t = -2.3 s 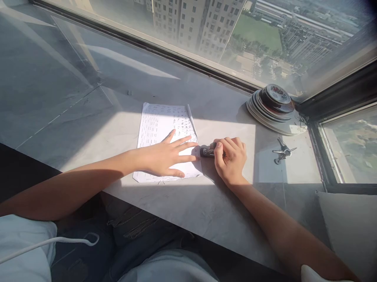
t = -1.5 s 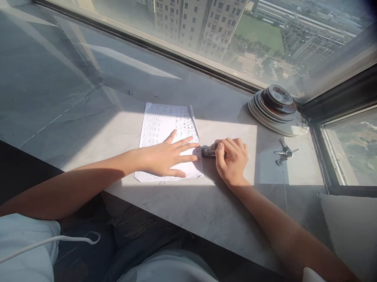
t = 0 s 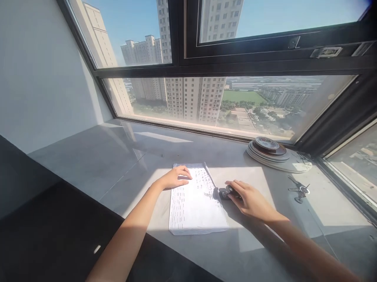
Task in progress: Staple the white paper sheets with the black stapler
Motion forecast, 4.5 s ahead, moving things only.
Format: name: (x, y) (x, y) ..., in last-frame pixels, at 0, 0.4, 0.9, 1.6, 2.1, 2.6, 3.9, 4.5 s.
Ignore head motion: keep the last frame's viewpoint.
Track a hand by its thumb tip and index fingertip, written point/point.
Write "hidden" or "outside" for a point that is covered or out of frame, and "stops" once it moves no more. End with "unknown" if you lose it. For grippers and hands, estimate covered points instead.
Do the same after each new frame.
black stapler: (227, 193) (203, 190) (193, 188) (190, 188) (188, 177) (183, 181) (191, 180) (194, 184)
left hand: (190, 183)/(193, 182) (182, 166)/(177, 174) (176, 175)/(177, 180) (173, 177)/(178, 177) (165, 171)/(171, 171) unknown
right hand: (230, 193)/(225, 185) (206, 191)/(200, 179) (197, 191)/(188, 182) (200, 196)/(189, 182) (201, 187)/(189, 176) (195, 191)/(181, 185) (193, 197)/(183, 196) (221, 167)/(214, 168)

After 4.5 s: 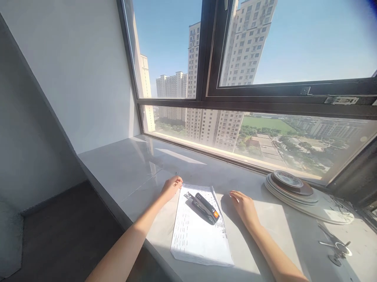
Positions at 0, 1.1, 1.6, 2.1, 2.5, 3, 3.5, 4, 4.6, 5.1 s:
strip of staples: (176, 175) hidden hidden hidden hidden hidden (184, 202) (183, 201) (185, 200) (184, 194)
right hand: (233, 195)/(226, 195) (229, 199)/(224, 195) (220, 197)/(221, 203) (204, 215)/(202, 198) (209, 213)/(204, 200) stops

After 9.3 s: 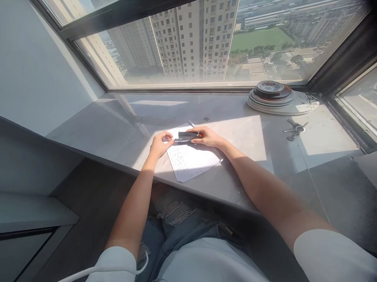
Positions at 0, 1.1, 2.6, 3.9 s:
black stapler: (188, 138) (188, 139) (197, 142) (197, 142)
strip of staples: (166, 141) hidden hidden (171, 133)
left hand: (173, 141)/(173, 138) (155, 143)/(154, 138) (154, 143)/(153, 140) (184, 150)/(184, 137)
right hand: (191, 141)/(185, 133) (191, 142)/(184, 133) (187, 132)/(187, 123) (198, 125)/(194, 125)

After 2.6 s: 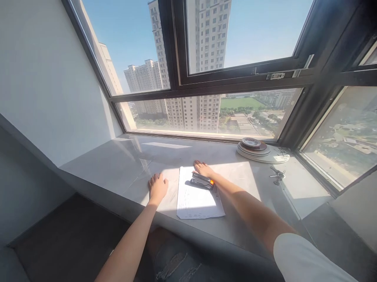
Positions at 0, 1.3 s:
left hand: (164, 179)/(163, 177) (191, 188)/(191, 176)
right hand: (192, 172)/(192, 164) (202, 167)/(200, 167)

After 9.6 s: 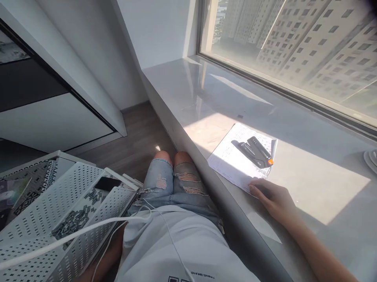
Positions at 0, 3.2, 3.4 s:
left hand: (175, 160)/(171, 157) (147, 146)/(150, 152) (201, 134)/(203, 140)
right hand: (250, 185)/(250, 187) (274, 150)/(268, 151) (253, 152)/(258, 145)

